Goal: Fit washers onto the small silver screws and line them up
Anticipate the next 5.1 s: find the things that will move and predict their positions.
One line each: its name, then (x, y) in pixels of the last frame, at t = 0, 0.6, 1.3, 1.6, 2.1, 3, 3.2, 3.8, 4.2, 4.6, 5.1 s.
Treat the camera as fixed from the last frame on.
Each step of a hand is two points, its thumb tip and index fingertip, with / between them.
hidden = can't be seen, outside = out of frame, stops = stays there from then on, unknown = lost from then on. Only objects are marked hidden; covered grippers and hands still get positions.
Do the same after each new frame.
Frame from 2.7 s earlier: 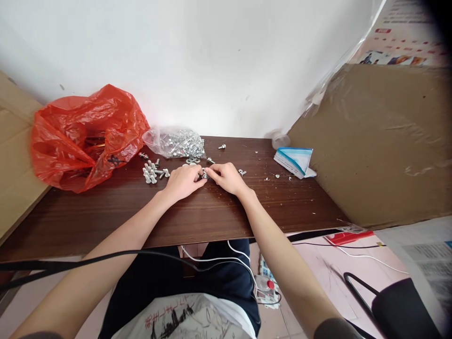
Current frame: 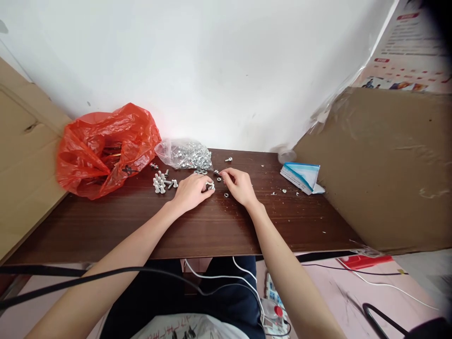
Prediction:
small silver screw with washer: (210, 186) (210, 184) (213, 179) (215, 177) (214, 179) (224, 173) (227, 173) (226, 175) (226, 175) (224, 171) hidden
left hand: (212, 190)/(211, 185) (212, 188)/(207, 193) (211, 179)/(213, 177) (215, 179)/(216, 177) (216, 181)/(214, 178) (209, 183)/(212, 182) (208, 182)/(210, 182) (208, 186)/(210, 185) stops
right hand: (222, 173)/(219, 176) (213, 186)/(212, 187) (218, 178)/(217, 177) (219, 176)/(219, 174) (214, 180)/(214, 178) (225, 172)/(227, 173) (229, 172)/(230, 173) (230, 175)/(226, 174) (235, 176)/(225, 175) (230, 176)/(221, 173) (221, 180)/(213, 179)

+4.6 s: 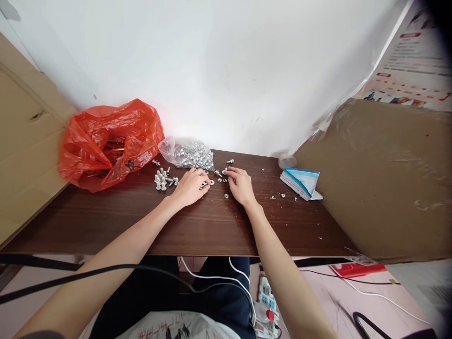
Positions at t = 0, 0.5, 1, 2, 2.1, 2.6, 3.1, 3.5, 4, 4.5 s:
small silver screw: hidden hidden hidden hidden hidden hidden hidden (245, 187) (249, 188) (240, 172)
left hand: (209, 185)/(211, 186) (209, 185)/(211, 186) (209, 186)/(210, 186) (207, 184)/(209, 184) (207, 184)/(209, 184) (208, 185)/(209, 179) (210, 185)/(212, 178) (215, 190)/(217, 178) (212, 186)/(217, 173) (211, 187)/(220, 178)
right hand: (231, 177)/(222, 174) (221, 181)/(214, 179) (224, 179)/(216, 179) (227, 181)/(225, 178) (226, 182)/(223, 181) (225, 178)/(223, 178) (230, 174)/(222, 171) (250, 184)/(242, 180) (252, 189)/(249, 188) (243, 169)/(242, 168)

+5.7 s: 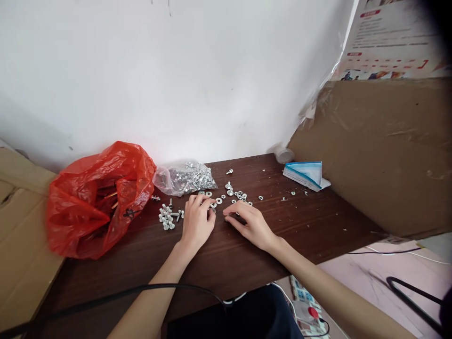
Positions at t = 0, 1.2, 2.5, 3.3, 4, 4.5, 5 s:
flat silver washer: (214, 205) (214, 205) (219, 209) (222, 220) (223, 217) hidden hidden
left hand: (209, 208)/(216, 203) (209, 207)/(213, 199) (210, 206)/(219, 201) (214, 205)/(219, 199) (221, 214)/(220, 216) (219, 212)/(215, 218) (218, 212)/(215, 220)
right hand: (228, 217)/(224, 215) (221, 205)/(215, 202) (222, 207)/(220, 209) (234, 196)/(229, 196) (226, 203)/(224, 202) (220, 211)/(217, 210) (220, 212)/(224, 213)

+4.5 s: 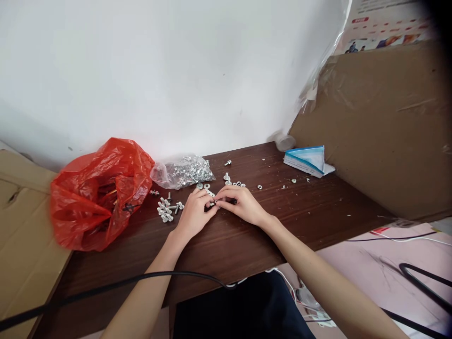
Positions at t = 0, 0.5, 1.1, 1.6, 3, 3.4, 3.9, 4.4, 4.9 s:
left hand: (217, 204)/(213, 210) (216, 204)/(213, 212) (217, 204)/(213, 211) (218, 204)/(214, 211) (218, 203)/(215, 210) (217, 204)/(215, 210) (219, 204)/(215, 210) (219, 204)/(216, 210) (218, 199)/(219, 200)
right hand: (217, 203)/(214, 202) (217, 203)/(221, 204) (218, 203)/(220, 206) (219, 204)/(220, 207) (217, 202)/(222, 201) (219, 202)/(220, 201) (220, 196)/(221, 195) (219, 201)/(219, 203) (220, 197)/(218, 197)

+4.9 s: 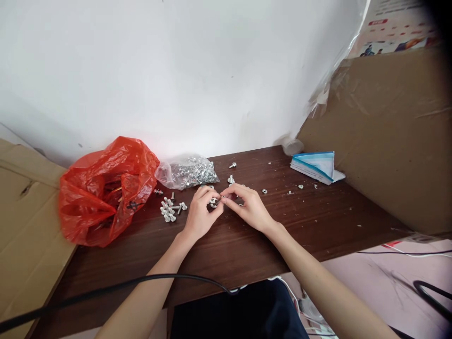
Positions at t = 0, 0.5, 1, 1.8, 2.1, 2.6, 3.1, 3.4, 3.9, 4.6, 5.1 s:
small silver screw: (215, 201) (214, 200) (214, 202) (206, 193) (209, 196) stops
left hand: (221, 201)/(222, 203) (218, 199)/(221, 199) (219, 200)/(220, 202) (207, 194)/(210, 192) (211, 198)/(215, 197) (212, 199)/(216, 198) (209, 198)/(214, 196) stops
right hand: (223, 199)/(221, 199) (222, 200)/(220, 196) (223, 197)/(220, 200) (209, 191)/(214, 197) (213, 190)/(222, 201) (212, 189)/(220, 202) (211, 191)/(219, 204) (210, 192)/(216, 202) stops

